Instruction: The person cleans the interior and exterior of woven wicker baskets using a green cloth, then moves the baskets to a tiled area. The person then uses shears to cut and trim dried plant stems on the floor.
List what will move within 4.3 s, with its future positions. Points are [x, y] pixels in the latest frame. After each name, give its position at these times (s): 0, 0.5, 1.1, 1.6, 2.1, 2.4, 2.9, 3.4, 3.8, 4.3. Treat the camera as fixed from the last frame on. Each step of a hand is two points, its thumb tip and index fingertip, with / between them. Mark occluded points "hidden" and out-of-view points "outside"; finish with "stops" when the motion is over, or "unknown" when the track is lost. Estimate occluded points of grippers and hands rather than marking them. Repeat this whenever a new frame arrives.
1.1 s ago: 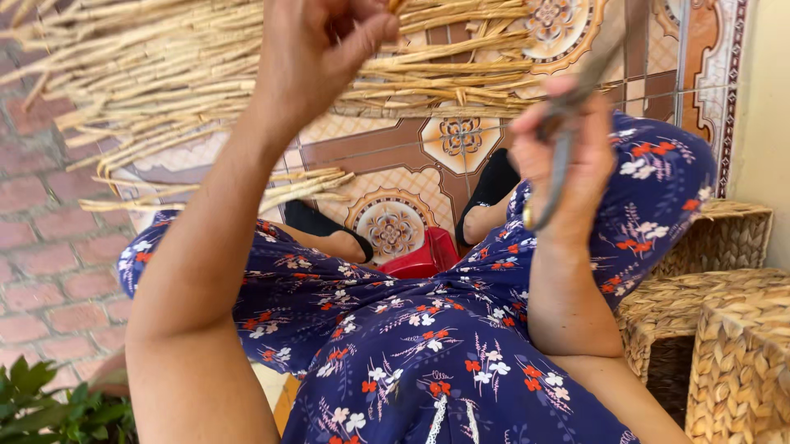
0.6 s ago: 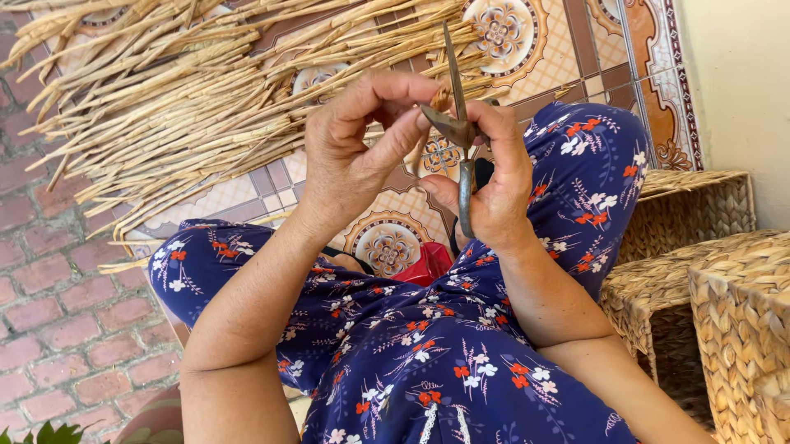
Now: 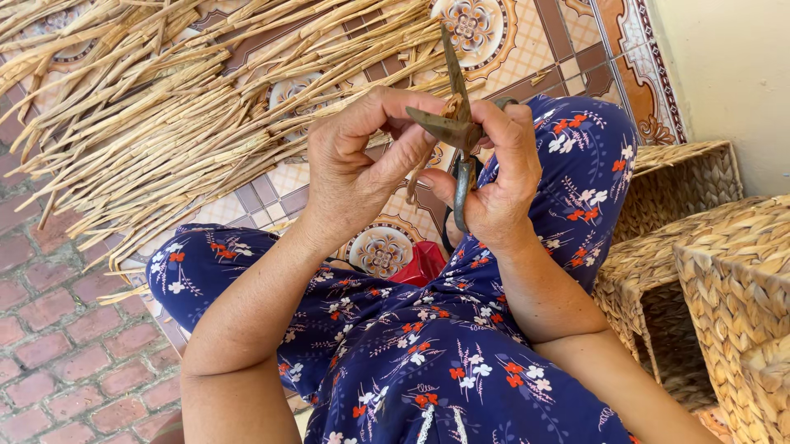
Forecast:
large metal shears: [467, 138] [494, 137] [525, 123] [635, 84] [576, 99] [538, 89] [495, 56] [475, 47] [509, 33] [434, 91]
dried plant stem: [426, 148] [536, 94] [544, 117] [215, 206] [165, 220] [198, 239] [188, 225] [188, 225] hidden hidden
dried plant stem: hidden hidden hidden hidden hidden hidden hidden [298, 109] [294, 49] [398, 103]
left hand: [431, 130]/[435, 108] [472, 131]/[468, 115] [492, 131]/[495, 109] unknown
right hand: [414, 176]/[472, 108] [439, 161]/[506, 105] [468, 145]/[528, 94] [622, 100]/[621, 73] [608, 87]/[575, 82] [544, 78]/[534, 68] [477, 84]/[483, 66] [453, 81]/[459, 47] [460, 76]/[484, 28] [392, 131]/[415, 82]

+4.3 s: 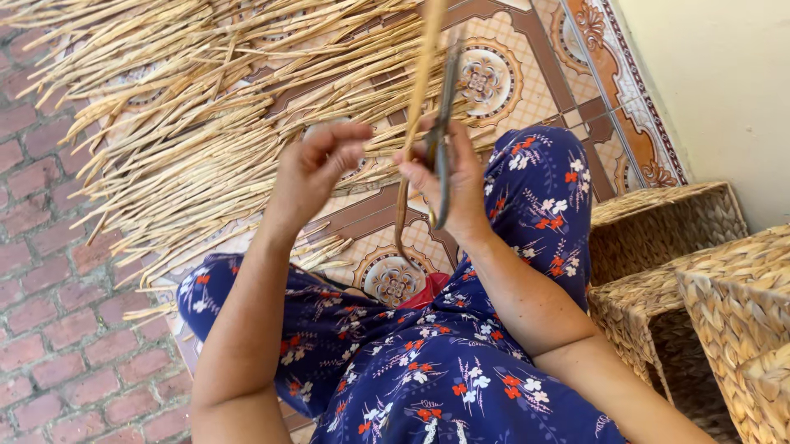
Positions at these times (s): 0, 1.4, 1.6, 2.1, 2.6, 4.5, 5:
large metal shears: [441, 133] [475, 144] [465, 157] [421, 167] [422, 163] [549, 139] [545, 126]
dried plant stem: [411, 142] [417, 170] [415, 168] [392, 147] [395, 155] [178, 238] [263, 225]
left hand: [360, 150]/[366, 132] [407, 168]/[403, 156] [421, 177]/[404, 158] [380, 158]/[373, 142] [387, 154]/[382, 140] [262, 216]/[253, 208] [322, 222]/[318, 209]
right hand: [405, 165]/[425, 125] [423, 177]/[457, 135] [420, 178]/[454, 137] [391, 213]/[419, 144] [393, 203]/[421, 142] [544, 133]/[546, 109] [538, 125]/[539, 106]

